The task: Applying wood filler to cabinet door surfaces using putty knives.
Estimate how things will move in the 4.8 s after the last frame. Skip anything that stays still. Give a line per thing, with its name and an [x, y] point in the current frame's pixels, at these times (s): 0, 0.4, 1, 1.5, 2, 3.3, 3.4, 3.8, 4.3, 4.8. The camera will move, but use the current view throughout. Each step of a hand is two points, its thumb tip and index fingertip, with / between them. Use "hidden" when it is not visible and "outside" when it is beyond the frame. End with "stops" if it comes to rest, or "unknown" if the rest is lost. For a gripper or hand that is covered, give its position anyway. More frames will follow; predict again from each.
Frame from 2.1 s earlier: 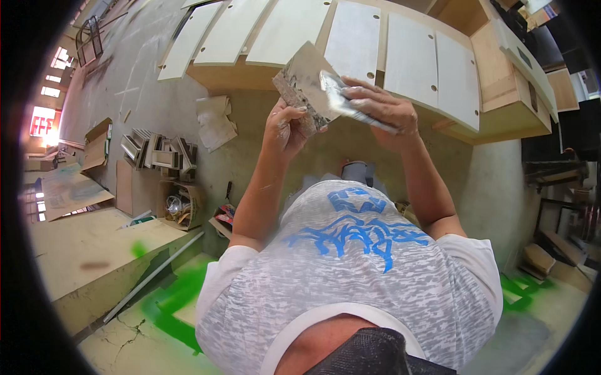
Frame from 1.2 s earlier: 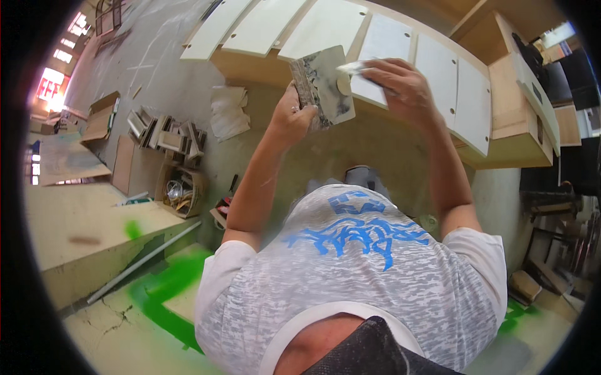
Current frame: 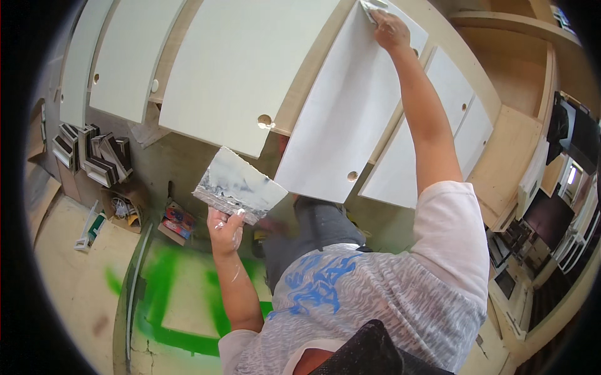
wide putty scraper: [239, 187] [235, 185] [234, 188] [234, 190] [234, 194] [278, 166] [296, 160] [341, 160] [248, 63] [266, 117]
small putty scraper: [374, 10] [389, 10] outside hidden hidden [360, 190] [351, 224] [413, 171] [436, 20] outside
left hand: [241, 214]/[227, 186] [238, 213]/[222, 186] [237, 216]/[221, 191] [236, 217]/[222, 192] [235, 220]/[221, 195] [267, 198]/[268, 162] [287, 197]/[290, 155] [325, 188]/[337, 143] [254, 116]/[225, 69] [277, 148]/[245, 120]
right hand: [385, 18]/[377, 9] [399, 7]/[399, 6] outside [390, 3]/outside [378, 39]/[367, 33] [352, 200]/[352, 192] [353, 229]/[357, 222] [426, 181]/[428, 168] [439, 30]/[432, 18] outside

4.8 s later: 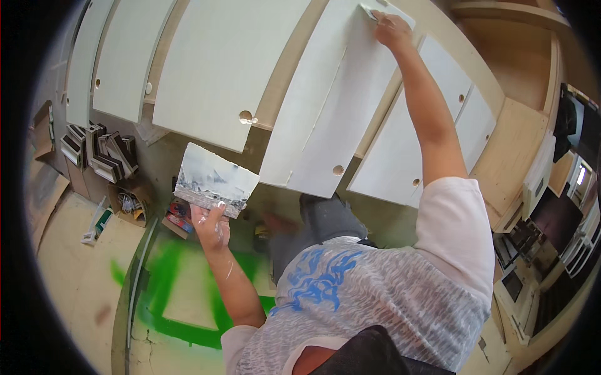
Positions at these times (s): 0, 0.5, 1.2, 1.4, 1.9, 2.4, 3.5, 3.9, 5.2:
wide putty scraper: [216, 180] [222, 188] [224, 194] [225, 195] [218, 194] [211, 197] [263, 102] [223, 101] [245, 146]
small putty scraper: [373, 13] hidden hidden hidden hidden [314, 101] [337, 125] outside hidden
left hand: [222, 208]/[201, 181] [230, 213]/[208, 189] [231, 219]/[211, 196] [231, 220]/[212, 197] [224, 219]/[208, 195] [218, 220]/[202, 196] [275, 136]/[259, 101] [234, 128]/[210, 101] [260, 169]/[230, 152]
right hand: [385, 21]/[381, 12] outside outside [372, 9]/[370, 8] [352, 52]/[348, 48] [327, 105]/[318, 100] [367, 133]/[349, 126] outside outside

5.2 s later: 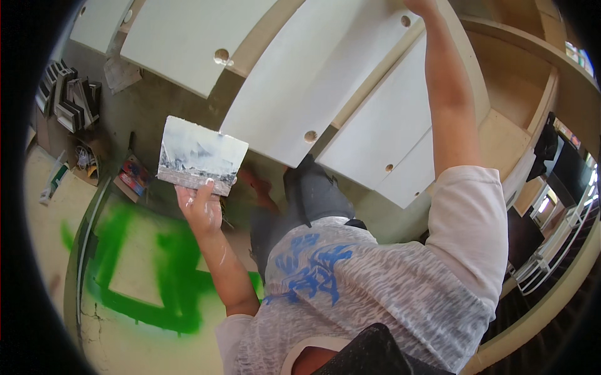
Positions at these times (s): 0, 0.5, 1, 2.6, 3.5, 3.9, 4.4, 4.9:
wide putty scraper: [201, 156] [195, 157] [186, 162] [187, 109] [201, 126] [209, 124] [205, 135] [191, 152]
small putty scraper: hidden hidden [311, 68] outside outside outside [383, 4] [348, 33]
left hand: [210, 184]/[186, 157] [201, 187]/[180, 157] [194, 190]/[176, 161] [193, 141]/[171, 100] [207, 159]/[181, 128] [213, 159]/[187, 124] [209, 169]/[185, 137] [196, 186]/[176, 149]
right hand: outside [374, 17]/[369, 12] [325, 80]/[316, 68] [435, 10]/outside outside outside outside [357, 47]/[349, 41]

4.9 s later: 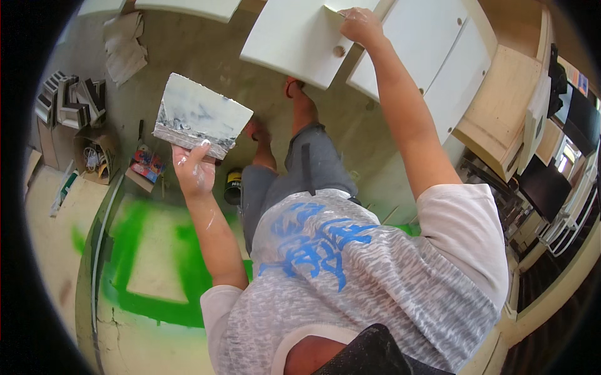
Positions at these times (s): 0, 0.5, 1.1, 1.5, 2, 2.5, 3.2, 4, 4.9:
wide putty scraper: [201, 116] [194, 126] [263, 52] outside [219, 53] [224, 68] [225, 72] [225, 75] [227, 69]
small putty scraper: [338, 12] [308, 51] [368, 62] [363, 10] outside outside outside outside outside
left hand: [205, 146]/[188, 116] [197, 156]/[185, 124] [253, 94]/[252, 44] [244, 17]/outside [228, 75]/[198, 56] [232, 89]/[204, 70] [235, 94]/[207, 74] [229, 98]/[205, 78] [231, 92]/[206, 72]
right hand: [348, 23]/[340, 20] [322, 61]/[314, 50] [377, 75]/[365, 54] [381, 21]/[373, 10] outside outside outside outside outside

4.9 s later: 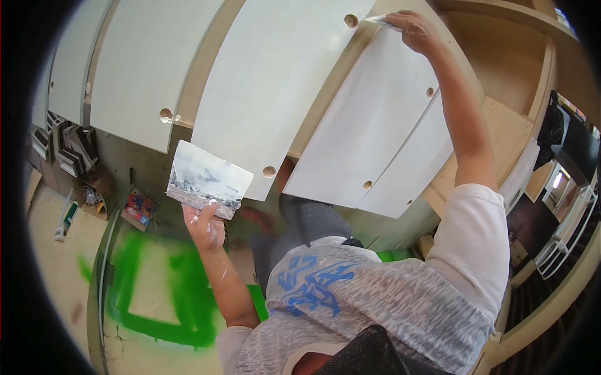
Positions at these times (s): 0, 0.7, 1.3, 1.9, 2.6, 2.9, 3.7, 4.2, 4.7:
wide putty scraper: [208, 180] [207, 143] [221, 151] [213, 161] [222, 158] [228, 159] [238, 156] [228, 164] [246, 134]
small putty scraper: [383, 22] [399, 9] [412, 0] outside outside outside [410, 8] [401, 14] [390, 22]
left hand: [213, 206]/[192, 178] [209, 178]/[192, 137] [223, 180]/[209, 144] [219, 186]/[205, 154] [222, 186]/[210, 153] [227, 188]/[215, 154] [235, 184]/[225, 148] [230, 192]/[217, 159] [245, 165]/[234, 124]
right hand: [404, 21]/[386, 12] outside outside outside [413, 7]/outside outside [416, 16]/[405, 2] outside [399, 36]/[387, 23]

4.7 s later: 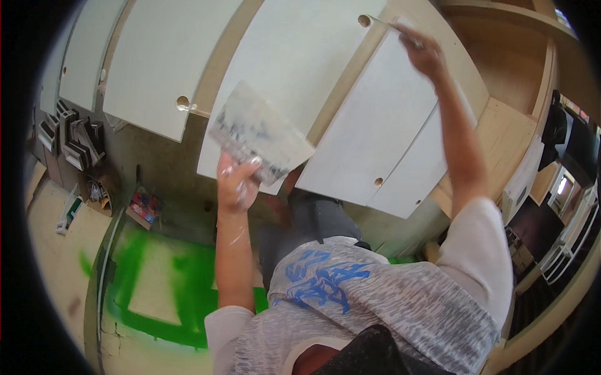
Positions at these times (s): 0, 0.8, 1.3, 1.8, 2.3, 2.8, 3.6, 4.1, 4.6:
wide putty scraper: [259, 133] [234, 102] [206, 167] [199, 196] [186, 216] [227, 234] [185, 242] [167, 220] [172, 212]
small putty scraper: [394, 30] [394, 50] [376, 24] [333, 87] [285, 168] [259, 259] [302, 185] [293, 155] [268, 180]
left hand: [258, 163]/[247, 124] [239, 135]/[226, 100] [209, 193]/[192, 165] [202, 220]/[189, 191] [188, 236]/[179, 212] [230, 248]/[225, 223] [191, 256]/[177, 239] [169, 237]/[159, 215] [172, 231]/[164, 207]
right hand: [403, 43]/[391, 31] [393, 61]/[387, 45] [384, 36]/[374, 26] [342, 96]/[333, 84] [295, 177]/[291, 167] [270, 261]/[258, 265] [312, 196]/[306, 181] [301, 167]/[300, 154] [279, 194]/[274, 180]

